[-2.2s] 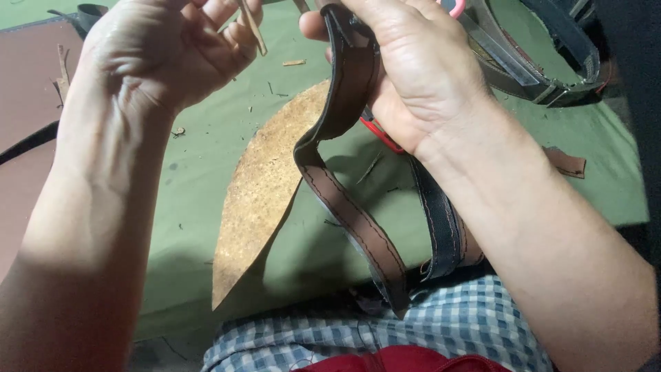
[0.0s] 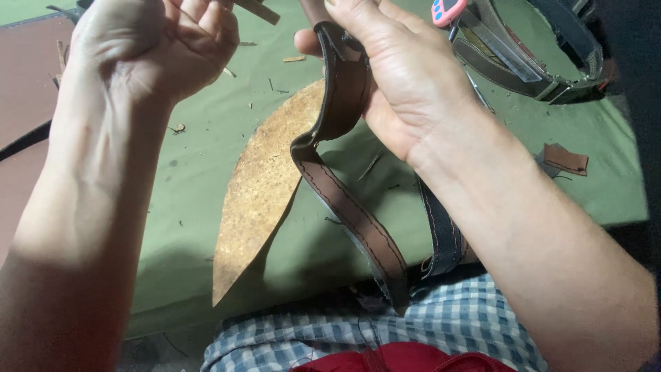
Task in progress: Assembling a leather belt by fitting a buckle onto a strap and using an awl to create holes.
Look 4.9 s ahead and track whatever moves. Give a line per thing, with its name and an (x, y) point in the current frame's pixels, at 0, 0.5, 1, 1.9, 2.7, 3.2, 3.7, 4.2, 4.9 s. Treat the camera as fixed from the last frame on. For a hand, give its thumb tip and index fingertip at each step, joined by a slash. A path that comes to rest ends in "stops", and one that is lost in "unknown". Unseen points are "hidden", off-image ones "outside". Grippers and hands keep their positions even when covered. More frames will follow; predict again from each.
brown stitched leather strap: (306, 157) (308, 162) (307, 165) (311, 172) stops
tan U-shaped buckle frame: hidden hidden (240, 6) (257, 15) (257, 21) (256, 24) (257, 23) (253, 17) (252, 16)
right hand: outside/(323, 4) (296, 19)/(283, 30) (284, 44)/(276, 51) (282, 59)/(280, 70) (287, 64)/(284, 77) (290, 65)/(287, 78) (294, 62)/(294, 73) (292, 59)/(293, 71) (289, 63)/(286, 75)

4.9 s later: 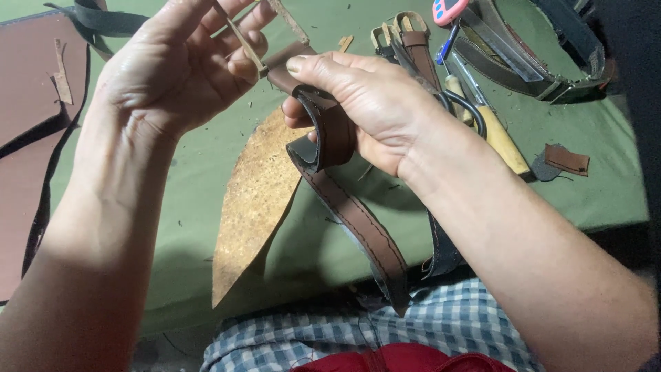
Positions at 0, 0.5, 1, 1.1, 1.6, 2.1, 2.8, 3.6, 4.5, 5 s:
tan U-shaped buckle frame: (251, 14) (251, 16) (259, 16) (259, 15) (261, 12) (263, 15) (263, 18) (281, 11) stops
left hand: outside outside outside outside outside outside outside/(261, 3) outside outside outside
right hand: (289, 62)/(285, 74) (289, 63)/(285, 72) (294, 60)/(294, 71) (295, 58)/(292, 69) (296, 57)/(293, 69) (299, 57)/(292, 66) (291, 60)/(290, 67) (294, 56)/(293, 64) (298, 57)/(296, 62) (299, 57)/(298, 66)

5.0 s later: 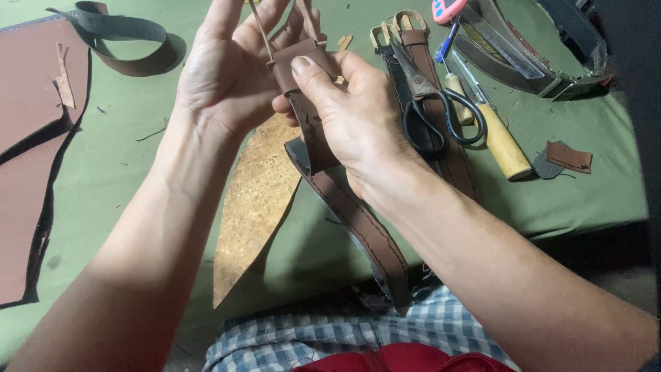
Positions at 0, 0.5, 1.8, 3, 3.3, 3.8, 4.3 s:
tan U-shaped buckle frame: (281, 12) (282, 12) (281, 12) (272, 7) (270, 4) outside outside
right hand: (296, 59)/(296, 68) (297, 59)/(294, 65) (300, 58)/(294, 65) (291, 61)/(288, 59) stops

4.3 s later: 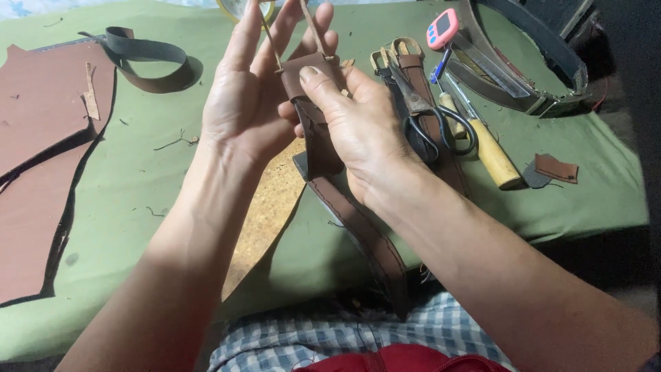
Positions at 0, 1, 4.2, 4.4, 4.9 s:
brown stitched leather strap: (320, 182) (327, 181) (352, 181) stops
tan U-shaped buckle frame: (287, 18) (268, 65) (278, 48) (277, 44) (286, 62)
left hand: (255, 2)/(299, 5) (257, 60)/(265, 55) (260, 45)/(267, 17) (254, 45)/(265, 15) (265, 43)/(282, 33)
right hand: (302, 71)/(299, 71) (313, 85)/(311, 89) (300, 40)/(311, 47) (291, 23)/(306, 35) (311, 37)/(314, 34)

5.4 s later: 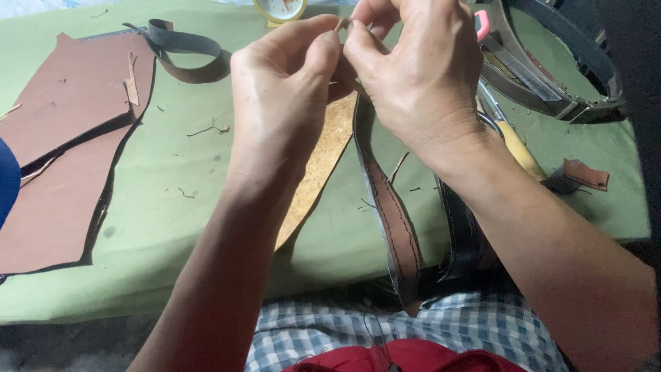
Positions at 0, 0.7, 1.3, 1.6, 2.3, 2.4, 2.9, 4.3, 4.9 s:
tan U-shaped buckle frame: (348, 41) (372, 59) (377, 64) (378, 77) (364, 84) (363, 83) (361, 97) (365, 95) (375, 107)
left hand: (331, 35)/(341, 17) (362, 39)/(385, 31) (371, 52)/(385, 59) (367, 67)/(379, 76) (344, 71)/(364, 90) (341, 73)/(361, 91) (340, 87)/(361, 104) (344, 84)/(369, 96) (359, 91)/(378, 95)
right hand: (361, 27)/(364, 29) (377, 19)/(374, 26) (379, 45)/(375, 46) (374, 61)/(376, 66) (370, 73)/(365, 71) (370, 74)/(366, 71) (366, 89)/(363, 88) (368, 86)/(367, 90) (373, 84)/(374, 83)

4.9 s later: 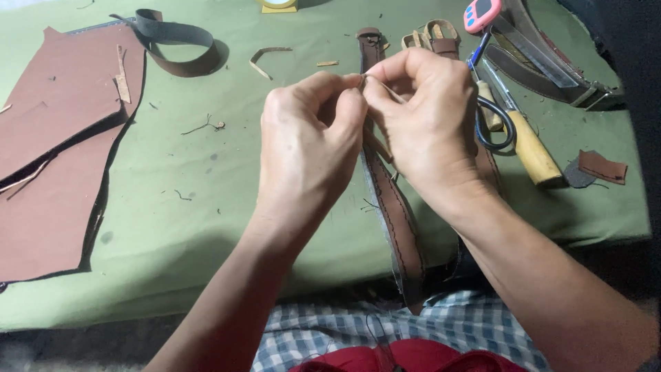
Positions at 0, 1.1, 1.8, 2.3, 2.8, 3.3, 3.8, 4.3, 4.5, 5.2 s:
tan U-shaped buckle frame: (370, 109) (384, 100) (368, 28) (389, 61) (351, 72) (360, 53) (350, 82) (350, 71) (351, 71) (347, 85)
left hand: (350, 95)/(373, 96) (359, 76)/(379, 87) (367, 51)/(376, 18) (359, 47)/(380, 36) (328, 39)/(342, 25) (348, 59)/(357, 60) (332, 61)/(342, 75) (332, 48)/(342, 63) (335, 56)/(344, 74) (336, 65)/(355, 65)
right hand: (367, 82)/(368, 81) (370, 64)/(369, 66) (373, 11)/(359, 10) (383, 15)/(375, 17) (357, 44)/(362, 45) (368, 18)/(388, 48) (344, 40)/(359, 67) (347, 35)/(361, 57) (354, 32)/(349, 39) (354, 62)/(345, 56)

